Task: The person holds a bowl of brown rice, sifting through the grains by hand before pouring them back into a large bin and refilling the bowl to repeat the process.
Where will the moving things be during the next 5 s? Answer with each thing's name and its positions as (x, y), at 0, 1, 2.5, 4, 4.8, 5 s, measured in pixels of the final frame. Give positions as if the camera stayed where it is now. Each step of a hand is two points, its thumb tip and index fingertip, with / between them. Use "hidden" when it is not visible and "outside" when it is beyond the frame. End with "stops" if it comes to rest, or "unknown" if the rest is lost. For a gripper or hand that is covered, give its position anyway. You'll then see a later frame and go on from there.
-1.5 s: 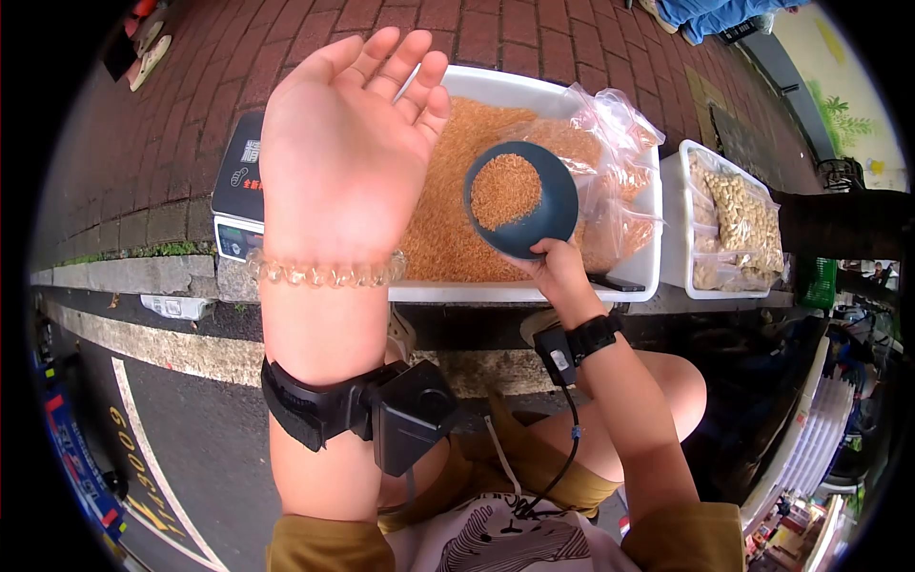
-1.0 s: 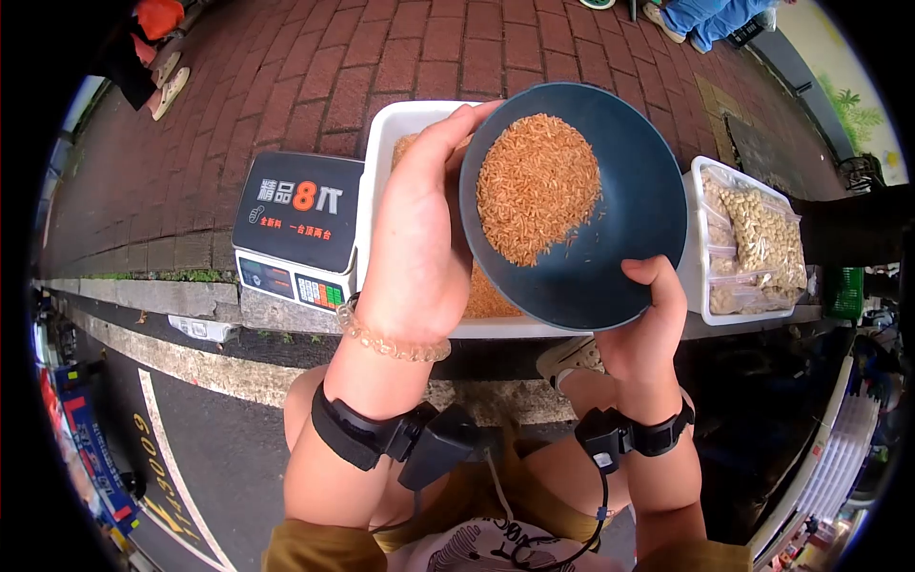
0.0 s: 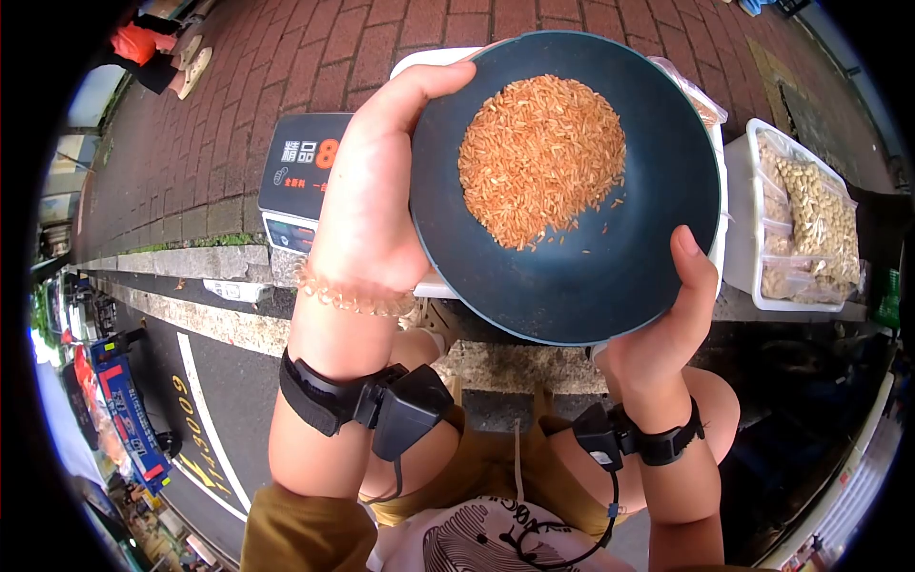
dark teal bowl of brown rice: (565, 187) (595, 161) (599, 166) (561, 156) (627, 129) (614, 123)
left hand: (445, 65)/(499, 66) (483, 76)/(516, 74) (480, 100)/(523, 81) (451, 80)/(495, 73) (438, 119)/(463, 134) (419, 112)/(450, 130)
right hand: (698, 226)/(647, 181) (695, 221)/(661, 175) (715, 225)/(670, 168) (616, 226)/(604, 184) (672, 186)/(705, 120) (661, 179)/(692, 103)

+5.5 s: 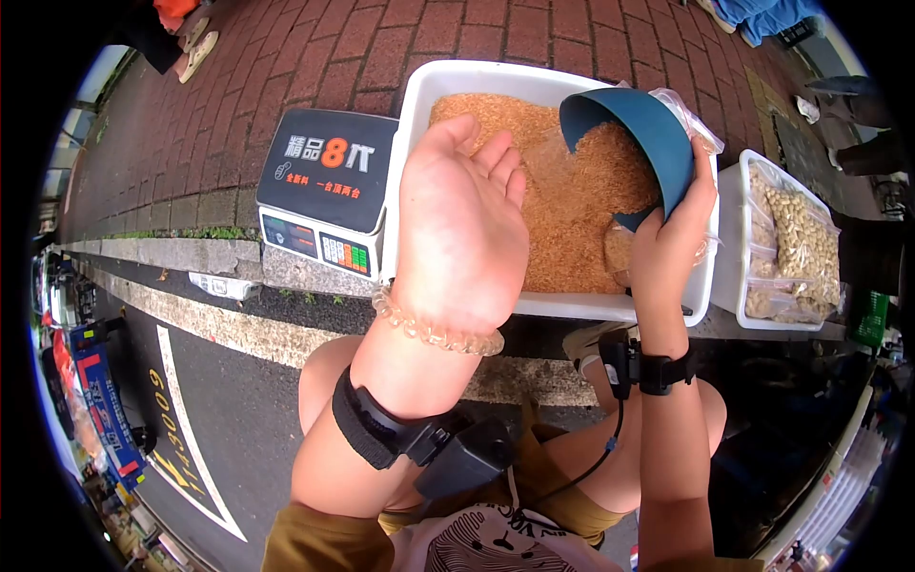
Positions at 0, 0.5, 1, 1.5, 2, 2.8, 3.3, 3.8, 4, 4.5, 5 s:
dark teal bowl of brown rice: (636, 154) (635, 161) (627, 167) (651, 176) (657, 176) (633, 177) (633, 164) (635, 163) (628, 166) (621, 166) (632, 165)
left hand: (462, 113)/(485, 121) (472, 112)/(500, 117) (524, 97)/(538, 101) (556, 96)/(586, 96) (605, 110)/(600, 103) (561, 86)/(594, 92) (536, 76)/(582, 77) (523, 79)/(576, 76) (526, 83)/(573, 81) (521, 89)/(561, 86) (535, 87)/(568, 85)
right hand: (670, 209)/(699, 137) (673, 208)/(703, 153) (659, 217)/(639, 188) (758, 230)/(707, 177) (753, 216)/(703, 164) (714, 239)/(671, 189) (690, 254)/(670, 203) (690, 254)/(672, 201) (686, 255)/(672, 203) (668, 248)/(665, 203) (686, 238)/(681, 187)

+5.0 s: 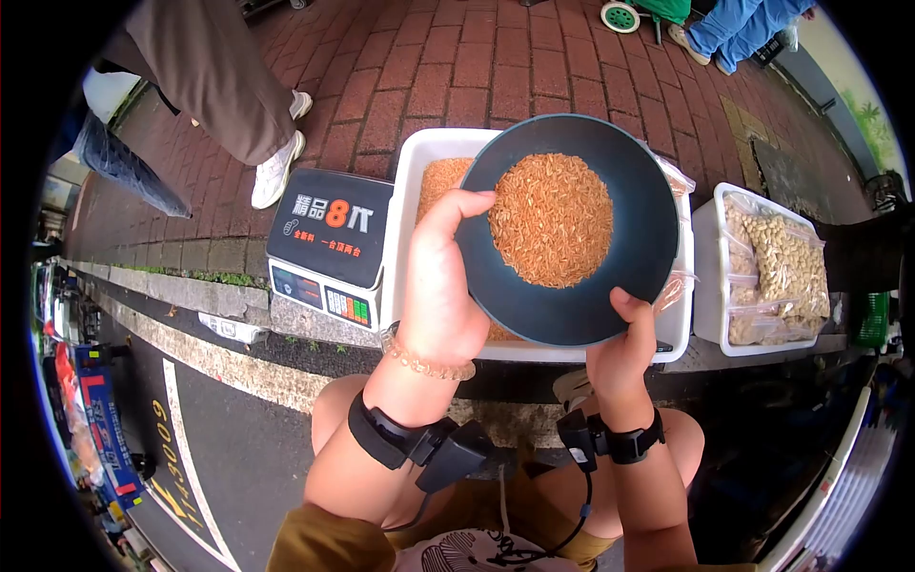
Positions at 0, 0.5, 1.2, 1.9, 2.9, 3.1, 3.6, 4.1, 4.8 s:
dark teal bowl of brown rice: (566, 229) (571, 219) (582, 222) (600, 237) (589, 239) (589, 237) (581, 233) (587, 251) (594, 268)
left hand: (477, 181)/(508, 171) (518, 219)/(509, 191) (509, 226)/(526, 206) (512, 212)/(534, 199) (509, 206)/(532, 193) (508, 205)/(531, 192) (499, 202)/(522, 186) (511, 209)/(532, 197) (533, 220)/(548, 198)
right hand: (625, 282)/(623, 238) (635, 254)/(602, 225) (618, 282)/(641, 234) (672, 266)/(678, 215) (649, 267)/(655, 233) (648, 266)/(655, 232) (648, 254)/(662, 214) (661, 259)/(682, 220) (618, 271)/(626, 223)

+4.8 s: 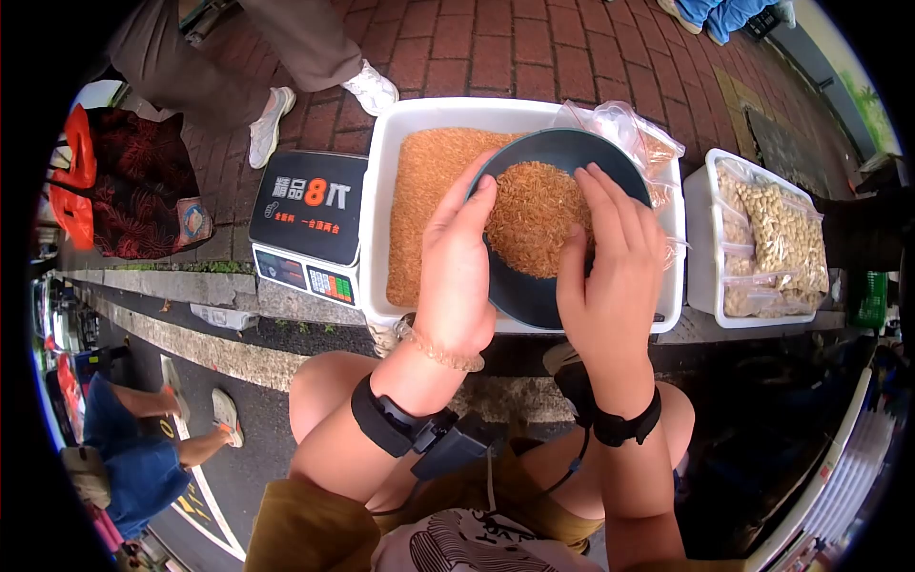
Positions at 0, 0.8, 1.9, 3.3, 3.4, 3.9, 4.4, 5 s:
dark teal bowl of brown rice: (560, 226) (567, 231) (550, 211) (575, 195) (589, 189) (604, 195) (608, 197) (604, 211)
left hand: (488, 176)/(508, 154) (502, 174)/(521, 154) (457, 174)/(487, 161) (539, 258)/(515, 183) (539, 258)/(509, 176) (542, 262)/(510, 172) (545, 266)/(513, 174) (543, 276)/(523, 180)
right hand: (589, 229)/(593, 175) (590, 251)/(586, 207) (658, 212)/(678, 185) (613, 252)/(621, 195) (622, 260)/(640, 195) (660, 256)/(672, 184) (666, 247)/(673, 189) (650, 225)/(654, 214)

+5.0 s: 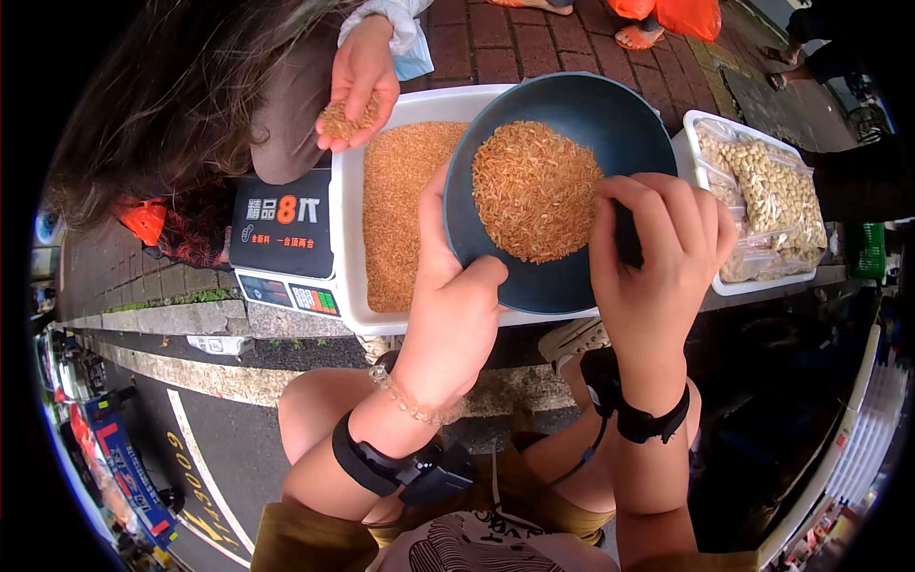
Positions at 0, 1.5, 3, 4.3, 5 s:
dark teal bowl of brown rice: (560, 193) (516, 223) (551, 255) (560, 253) (567, 254)
left hand: (498, 275)/(468, 171) (497, 291)/(464, 226) (508, 319)/(472, 240) (510, 311)/(483, 226) (515, 315)/(486, 217)
right hand: (615, 202)/(615, 189) (679, 197)/(680, 195) (680, 184)/(680, 180) (516, 218)/(518, 219) (511, 223)/(522, 224)

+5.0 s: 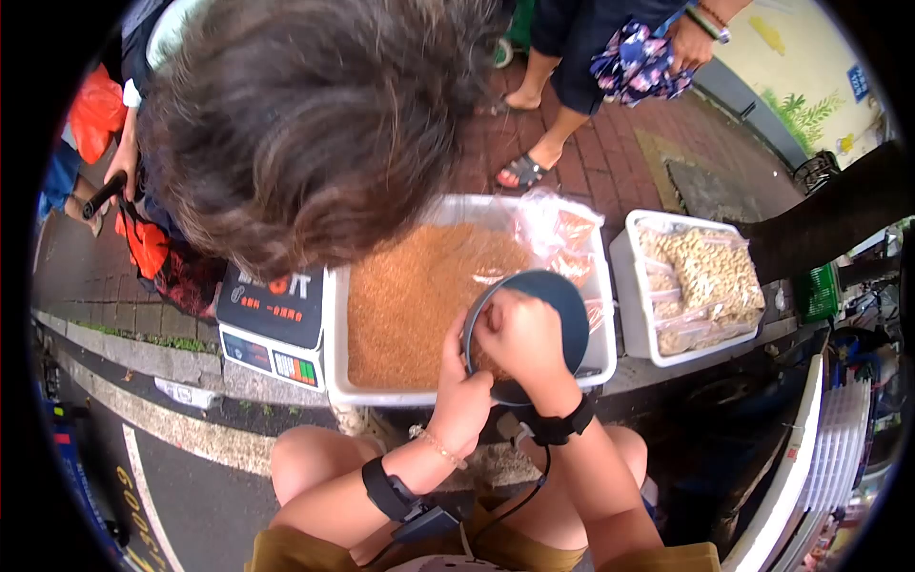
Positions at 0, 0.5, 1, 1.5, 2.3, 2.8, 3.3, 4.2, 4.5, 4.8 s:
dark teal bowl of brown rice: (526, 335) (527, 328) (513, 326) (476, 373) (475, 366) (473, 363) (466, 370) (536, 404) (534, 392) (539, 394)
left hand: (489, 379)/(468, 307) (498, 375)/(471, 310) (490, 371)/(466, 314) (463, 423)/(428, 370) (465, 420)/(426, 367) (463, 417)/(425, 367) (458, 423)/(420, 373) (493, 441)/(474, 376) (497, 440)/(474, 369) (501, 440)/(486, 374)
right hand: (487, 312)/(495, 313) (498, 311)/(512, 301) (551, 325)/(552, 317) (554, 283)/(562, 284) (565, 322)/(575, 306) (557, 318)/(555, 317) (560, 296)/(569, 287) (605, 365)/(589, 347) (700, 470)/(730, 377) unknown

